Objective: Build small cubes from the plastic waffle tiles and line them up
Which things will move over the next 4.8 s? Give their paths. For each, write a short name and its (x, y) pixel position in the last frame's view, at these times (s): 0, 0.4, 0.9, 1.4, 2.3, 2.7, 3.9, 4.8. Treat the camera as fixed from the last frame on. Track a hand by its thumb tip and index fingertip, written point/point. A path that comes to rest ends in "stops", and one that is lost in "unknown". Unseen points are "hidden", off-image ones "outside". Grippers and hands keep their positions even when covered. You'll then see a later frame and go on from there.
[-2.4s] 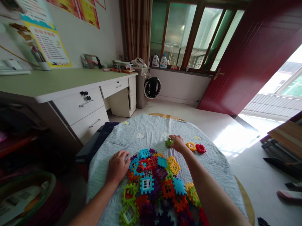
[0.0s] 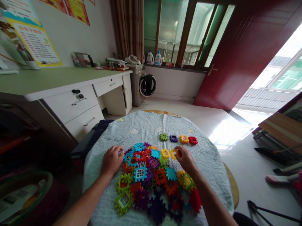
yellow waffle tile: (174, 154) (173, 156) (172, 156) (165, 155) (164, 154) (170, 148) (183, 138) (183, 138)
yellow waffle tile: (165, 153) (165, 153) (165, 153) (163, 154) (164, 153) (169, 148) (183, 140) (183, 140)
right hand: (176, 155)/(174, 150) (175, 158)/(175, 154) (172, 159)/(170, 148) (172, 160)/(161, 151) (167, 158)/(161, 153) (171, 154)/(167, 146) (183, 143)/(181, 136) (185, 142)/(180, 135)

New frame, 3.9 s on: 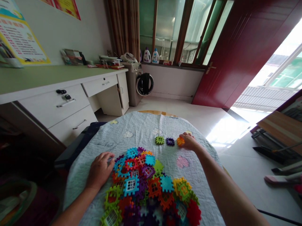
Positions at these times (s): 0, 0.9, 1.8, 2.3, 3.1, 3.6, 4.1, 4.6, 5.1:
red waffle tile: (130, 164) (130, 164) (130, 164) (130, 164) (130, 164) (130, 164) (130, 164) (130, 164) (138, 175)
red waffle tile: hidden hidden (137, 168) (137, 168) (137, 168) (137, 168) (137, 168) (137, 164) (121, 186)
light blue open waffle tile: (132, 153) (132, 153) (132, 153) (132, 153) (136, 152) (137, 162) (137, 157) stops
purple window waffle tile: (148, 171) (148, 171) (148, 171) (152, 173) (159, 175) (160, 175) (160, 175) (161, 178) (161, 178)
left hand: (113, 159)/(114, 157) (113, 159)/(114, 157) (113, 159)/(114, 157) (114, 157)/(115, 156) (140, 152)/(140, 153) (138, 155)/(140, 158) (114, 157)/(115, 156) (113, 159)/(114, 156) (113, 159)/(114, 157)
right hand: (181, 147)/(179, 139) (183, 145)/(178, 137) (152, 189)/(149, 167) (143, 198)/(141, 179) (158, 187)/(153, 168) (158, 180)/(157, 175) (157, 176)/(157, 177) (152, 165)/(143, 154) (142, 182)/(134, 170)

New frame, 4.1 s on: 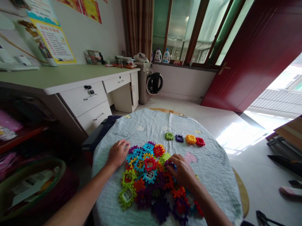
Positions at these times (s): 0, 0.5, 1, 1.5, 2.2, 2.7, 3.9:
red waffle tile: (150, 164) (150, 164) (151, 163) (151, 164) (150, 163) (199, 143) (200, 140)
red waffle tile: (159, 151) (157, 150) (150, 161) (150, 162) (149, 162) (198, 142) (200, 139)
right hand: (168, 165)/(168, 167) (163, 156)/(154, 146) (155, 168)/(148, 157) (151, 173)/(148, 162) (151, 172)/(148, 163) (198, 148)/(195, 141) (202, 142)/(202, 133)

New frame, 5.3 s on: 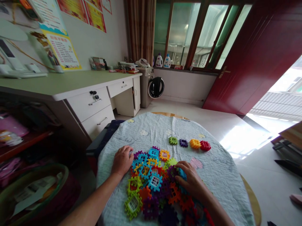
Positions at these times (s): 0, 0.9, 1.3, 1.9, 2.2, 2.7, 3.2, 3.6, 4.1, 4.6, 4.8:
light blue open waffle tile: (154, 153) (157, 153) (163, 157) (159, 158) (157, 159) (164, 157) (162, 155) stops
right hand: (177, 176)/(174, 168) (160, 155)/(158, 155) (167, 155)/(166, 150) (155, 163)/(154, 161) (158, 156)/(159, 155) (165, 158)/(167, 155) (165, 160)/(163, 150) (160, 162)/(163, 154) (162, 162)/(164, 154) (164, 158)/(164, 148) (162, 159)/(162, 149)

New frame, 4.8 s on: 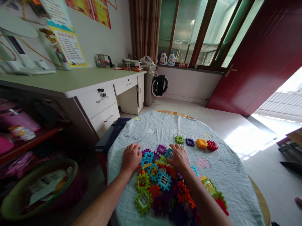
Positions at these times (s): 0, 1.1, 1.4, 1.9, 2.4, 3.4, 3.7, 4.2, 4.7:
light blue open waffle tile: (169, 153) (168, 154) (171, 143) (168, 138) stops
right hand: (169, 157)/(169, 148) (172, 160)/(171, 154) (171, 148)/(172, 141) (169, 143)/(168, 136) (169, 142)/(168, 136) (174, 132)/(174, 126) (176, 138)/(175, 132) (197, 185)/(192, 174) (194, 174)/(189, 163)

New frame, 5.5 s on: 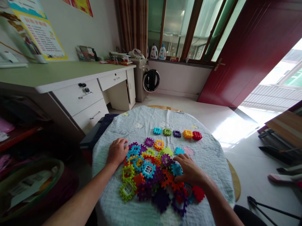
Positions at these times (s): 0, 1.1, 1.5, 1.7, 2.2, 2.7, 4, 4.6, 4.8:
light blue solid waffle tile: (177, 169) (179, 152) (172, 141) (161, 131) (157, 130) stops
light blue solid waffle tile: (179, 152) (179, 152) (172, 142) (161, 132) (157, 131) hidden hidden hidden hidden
right hand: (176, 181)/(171, 162) (180, 157)/(179, 149) (172, 146)/(171, 138) (161, 136)/(161, 129) (156, 134)/(157, 128) (161, 137)/(159, 131) (188, 158)/(186, 156) (191, 162)/(187, 158) (191, 157)/(191, 157)

